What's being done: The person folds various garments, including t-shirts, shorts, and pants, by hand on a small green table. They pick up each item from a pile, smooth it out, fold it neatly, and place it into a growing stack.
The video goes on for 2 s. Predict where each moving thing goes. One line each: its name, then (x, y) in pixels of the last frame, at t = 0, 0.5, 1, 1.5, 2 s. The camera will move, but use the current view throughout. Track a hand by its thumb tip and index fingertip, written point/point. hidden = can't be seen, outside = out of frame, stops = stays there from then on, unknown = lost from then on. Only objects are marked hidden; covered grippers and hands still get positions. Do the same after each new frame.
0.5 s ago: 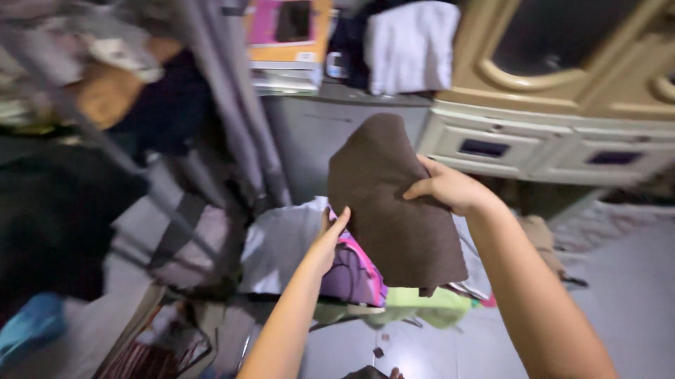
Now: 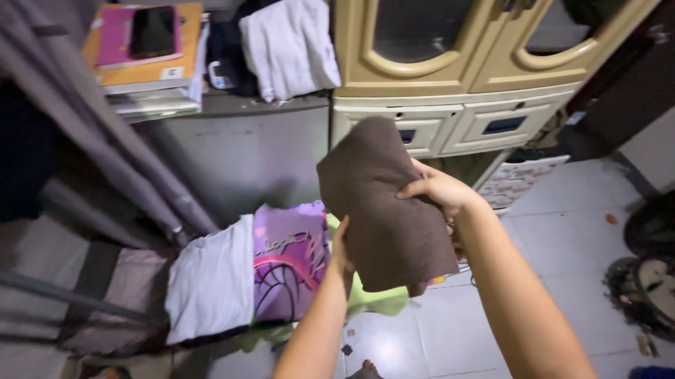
folded dark brown garment: (386, 207) (406, 233) (403, 238) (403, 240) (418, 244)
left hand: (348, 215)/(371, 210) (376, 229)/(362, 220) (388, 252)/(365, 235) (386, 264)/(362, 240) (337, 234)/(329, 217)
right hand: (403, 196)/(386, 161) (435, 229)/(431, 205) (432, 250)/(428, 232) (431, 254)/(428, 232) (354, 224)/(351, 194)

